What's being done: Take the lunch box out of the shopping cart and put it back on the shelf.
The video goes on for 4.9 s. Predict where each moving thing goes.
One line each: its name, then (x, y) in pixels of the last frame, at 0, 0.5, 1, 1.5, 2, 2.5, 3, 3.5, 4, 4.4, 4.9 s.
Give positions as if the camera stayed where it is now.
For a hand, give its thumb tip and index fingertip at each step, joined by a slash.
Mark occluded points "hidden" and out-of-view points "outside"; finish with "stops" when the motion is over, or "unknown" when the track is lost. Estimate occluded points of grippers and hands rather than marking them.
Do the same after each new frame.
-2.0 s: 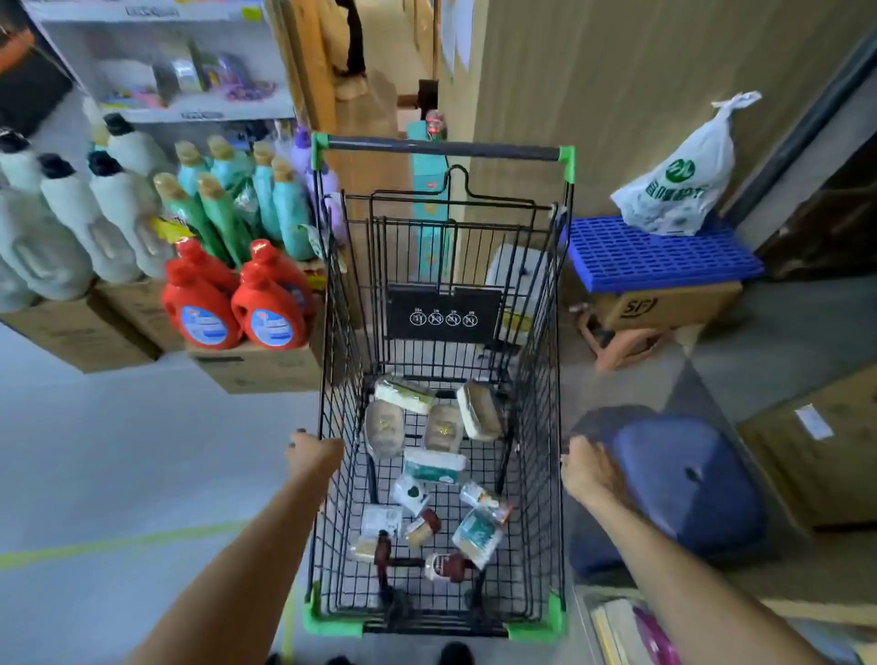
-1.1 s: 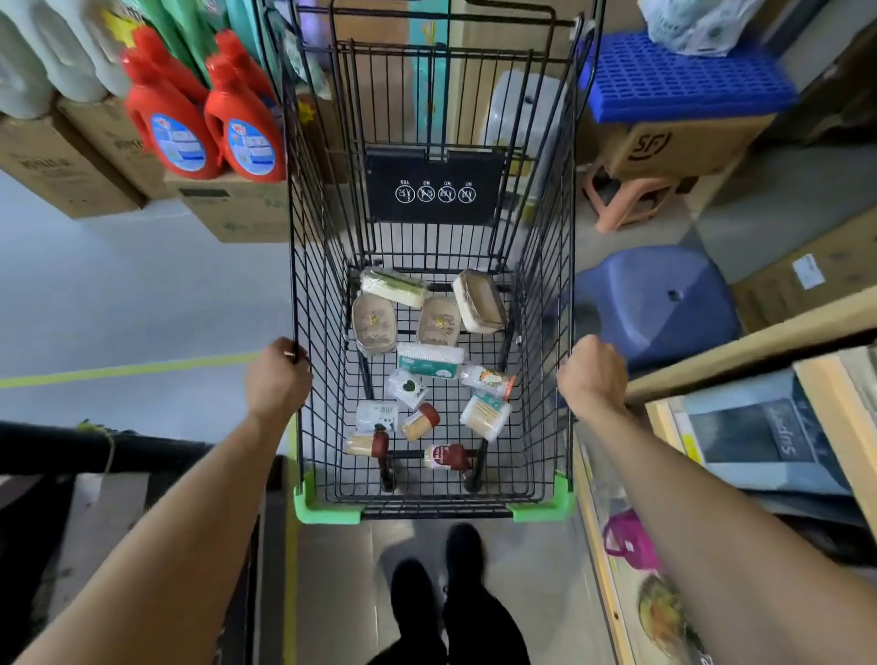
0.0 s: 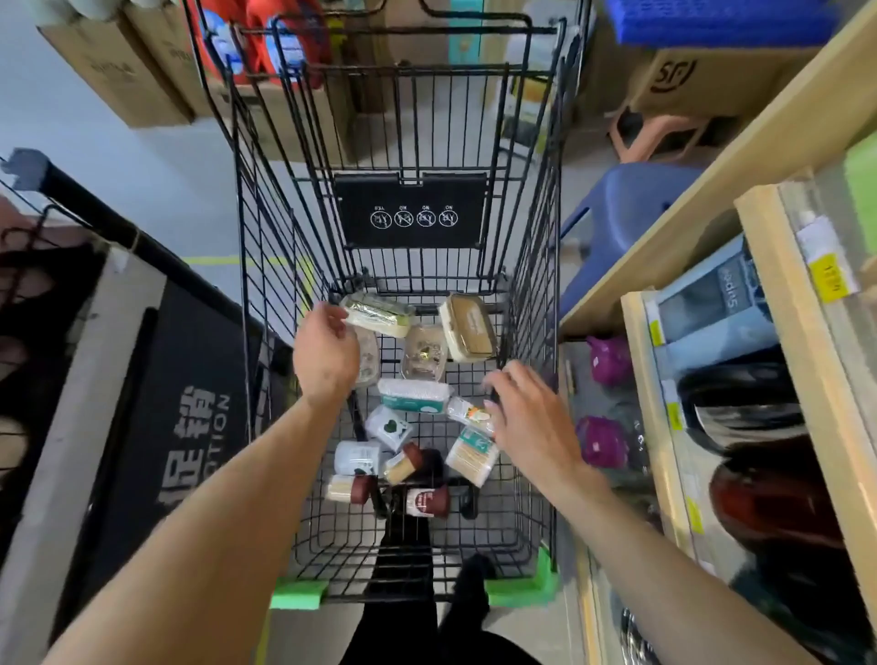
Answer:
cream box with brown lid: (467, 328) (458, 339) (459, 333) (492, 277) outside hidden hidden hidden hidden hidden hidden
clear patterned oval box: (425, 352) (425, 352) (429, 358) (436, 319) outside hidden hidden hidden hidden hidden hidden
left hand: (349, 328)/(344, 315) (422, 367)/(404, 363) (440, 383)/(416, 371) (449, 339)/(434, 328) outside unknown
right hand: (487, 405)/(487, 384) (472, 347)/(470, 368) (460, 348)/(460, 358) (506, 327)/(503, 323) outside unknown

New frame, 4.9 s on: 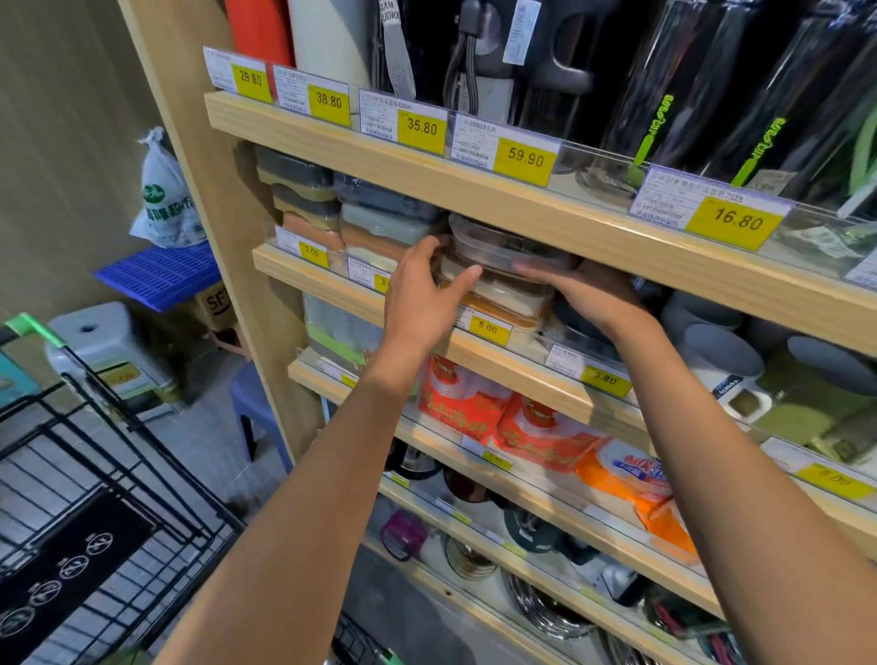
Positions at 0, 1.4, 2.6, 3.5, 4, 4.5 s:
cream box with green lid: outside outside (104, 558) (606, 503) (636, 431) (642, 334)
clear patterned oval box: hidden outside (108, 655) (588, 610) (629, 560) (685, 516)
left hand: (476, 263)/(439, 238) outside outside (535, 490)/(539, 500) (584, 429)/(570, 429) (603, 327)/(590, 357)
right hand: (507, 263)/(513, 261) outside (172, 549)/(195, 506) (620, 500)/(611, 470) (606, 582)/(654, 505) (656, 595)/(708, 488)

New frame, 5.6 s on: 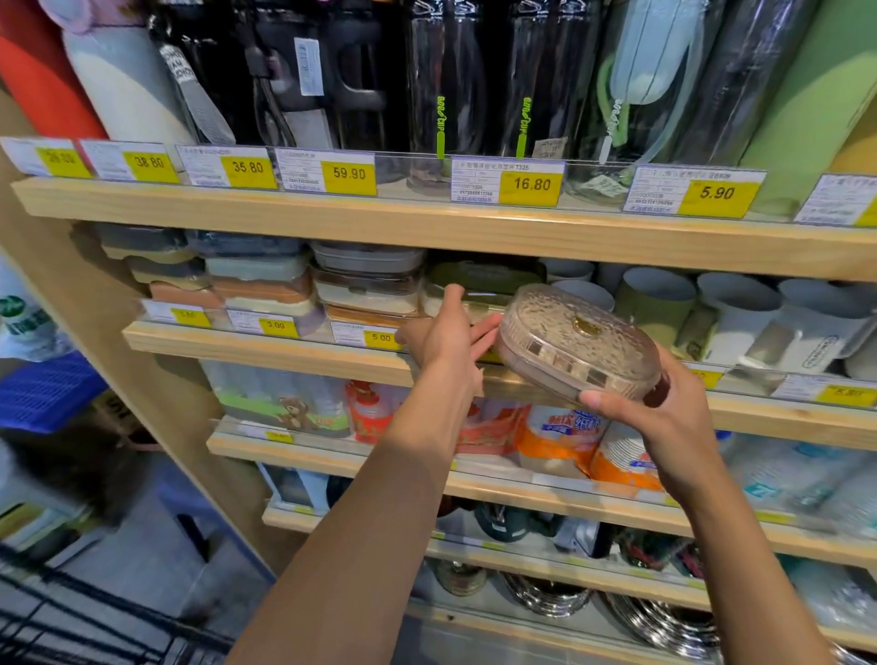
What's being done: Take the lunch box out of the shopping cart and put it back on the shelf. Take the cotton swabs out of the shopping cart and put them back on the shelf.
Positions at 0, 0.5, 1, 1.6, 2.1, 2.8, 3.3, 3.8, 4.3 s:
black wire shopping cart with green corners: (68, 624) (68, 624) (68, 624) (68, 624) (68, 624) outside outside outside outside
cream box with green lid: (480, 285) (479, 311) (479, 311) (479, 311) hidden hidden hidden hidden hidden
clear patterned oval box: (578, 344) (536, 293) (497, 272) (503, 265) hidden hidden hidden hidden hidden
left hand: (464, 290)/(442, 311) (453, 280)/(458, 308) (431, 291)/(442, 314) (343, 513)/(346, 520) outside outside outside outside outside
right hand: (571, 406)/(596, 335) (540, 323)/(559, 292) (518, 276)/(539, 283) (458, 469)/(459, 460) outside outside outside outside outside

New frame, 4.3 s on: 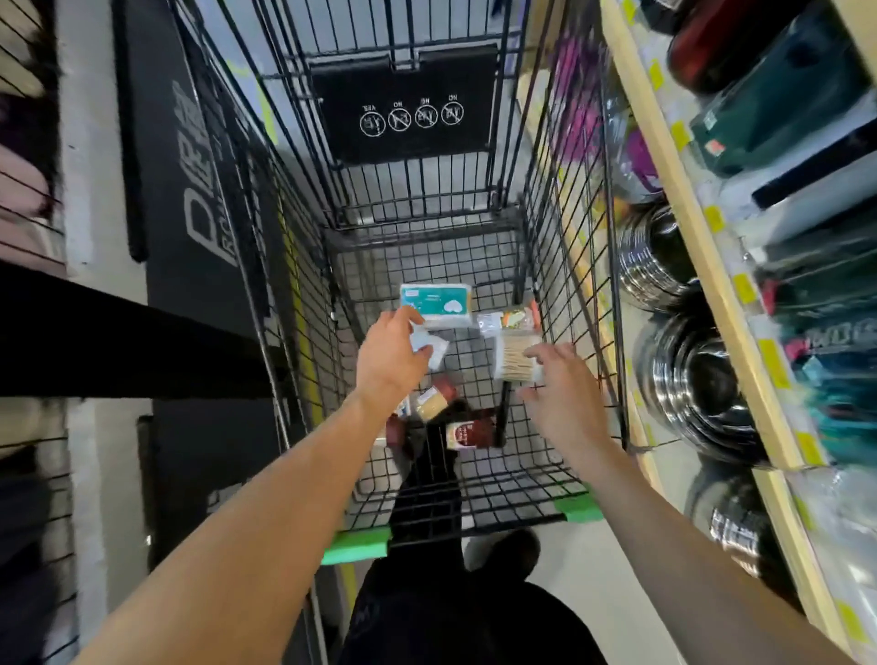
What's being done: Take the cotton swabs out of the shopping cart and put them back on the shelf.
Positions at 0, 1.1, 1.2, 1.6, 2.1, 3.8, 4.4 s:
rectangular teal cotton swab pack: (436, 304) (494, 221) (539, 216) (605, 247) (520, 287) (476, 289) hidden
round teal cotton swab tub: (517, 357) (515, 306) (521, 315) (489, 283) (489, 283) (440, 211) hidden
small clear tub of white picks: (432, 347) (432, 347) (432, 347) (439, 347) (444, 334) (433, 270) (808, 69)
left hand: (428, 350)/(418, 323) (495, 268)/(473, 273) (520, 259)/(518, 266) (424, 361)/(425, 332) (440, 354)/(440, 318) (431, 293)/(430, 260) (723, 157)/(669, 87)
right hand: (517, 388)/(525, 352) (490, 296)/(506, 278) (496, 289)/(516, 268) (580, 301)/(612, 279) (513, 345)/(539, 328) (477, 318)/(488, 303) outside

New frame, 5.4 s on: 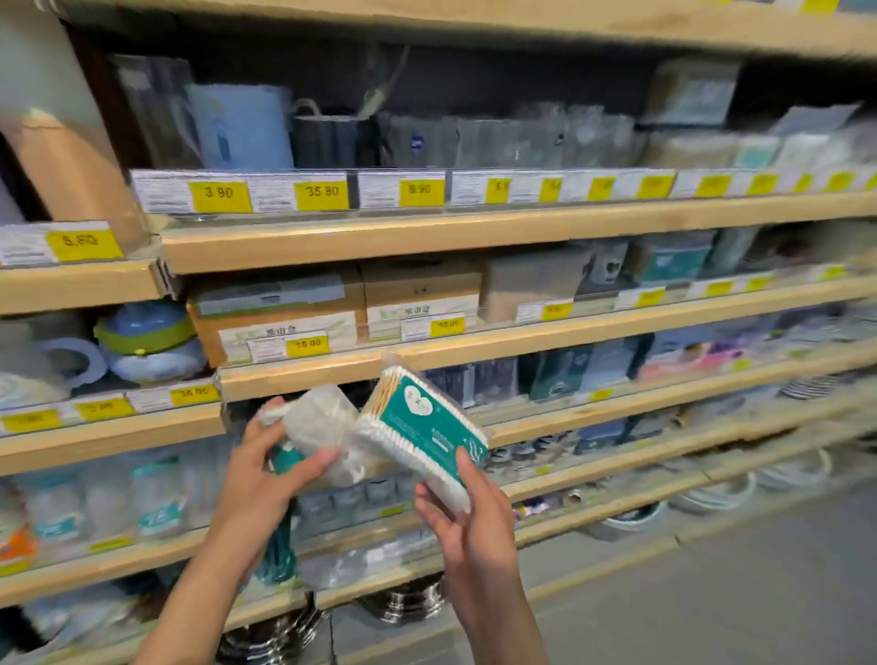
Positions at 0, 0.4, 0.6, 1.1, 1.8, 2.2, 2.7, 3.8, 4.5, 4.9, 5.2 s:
rectangular teal cotton swab pack: (422, 435) (656, 386) (771, 331) (785, 255) (815, 233) stops
round teal cotton swab tub: (284, 441) (548, 392) (625, 349) (692, 294) (778, 298) (780, 288) (771, 301) (781, 305) (773, 285) (740, 299) (739, 292)
small clear tub of white picks: (326, 429) (524, 394) (599, 353) (683, 308) (732, 313) (742, 298) (719, 279) (747, 284) (716, 264) (618, 260) (617, 262)
left hand: (335, 460)/(327, 416) (571, 410)/(534, 388) (656, 359)/(602, 346) (736, 313)/(687, 293) (794, 309)/(747, 297) (811, 289)/(762, 278) (734, 323)/(719, 296) (760, 322)/(704, 271) (748, 306)/(690, 276) (693, 325)/(639, 294) (707, 314)/(649, 279)
right hand: (451, 453)/(442, 452) (632, 411)/(608, 415) (732, 359)/(712, 358) (753, 275)/(756, 278) (728, 261)/(749, 254) (799, 291)/(755, 283) (760, 284)/(755, 252) (768, 273)/(768, 254) (749, 254)/(746, 238) (645, 258)/(646, 270) (652, 267)/(648, 267)

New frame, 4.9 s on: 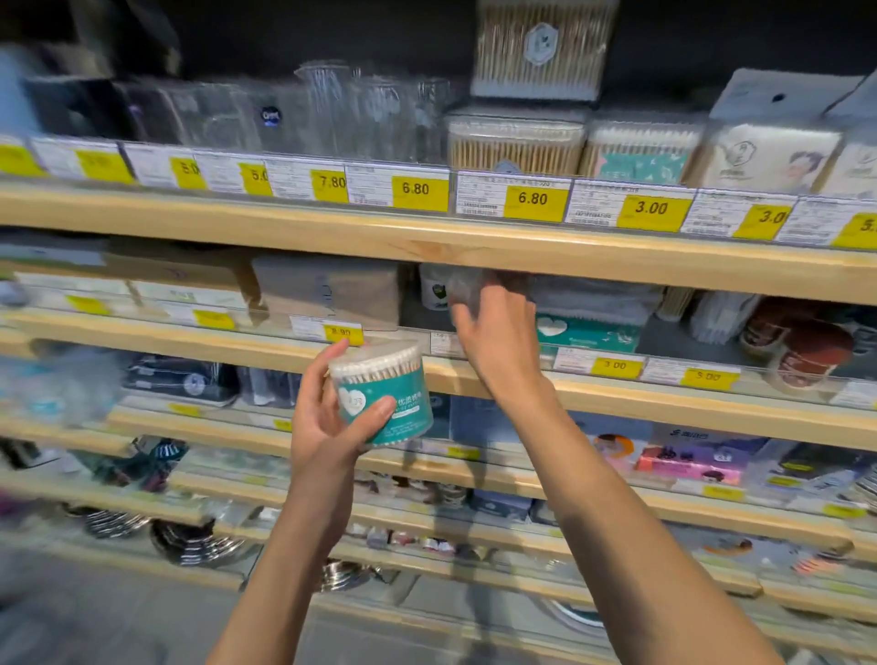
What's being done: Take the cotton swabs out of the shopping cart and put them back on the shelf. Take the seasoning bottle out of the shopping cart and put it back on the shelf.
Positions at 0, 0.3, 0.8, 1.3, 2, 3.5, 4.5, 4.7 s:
round teal cotton swab tub: (382, 394) (421, 383) (693, 401) (754, 335) (696, 321) hidden hidden hidden
left hand: (390, 408)/(352, 343) (435, 400)/(390, 327) (711, 432)/(649, 358) (760, 321)/(706, 317) (662, 356)/(692, 325) outside outside outside
right hand: (461, 297)/(480, 313) (462, 311)/(476, 309) (718, 406)/(730, 353) (772, 313)/(789, 348) (683, 337)/(702, 321) outside outside outside

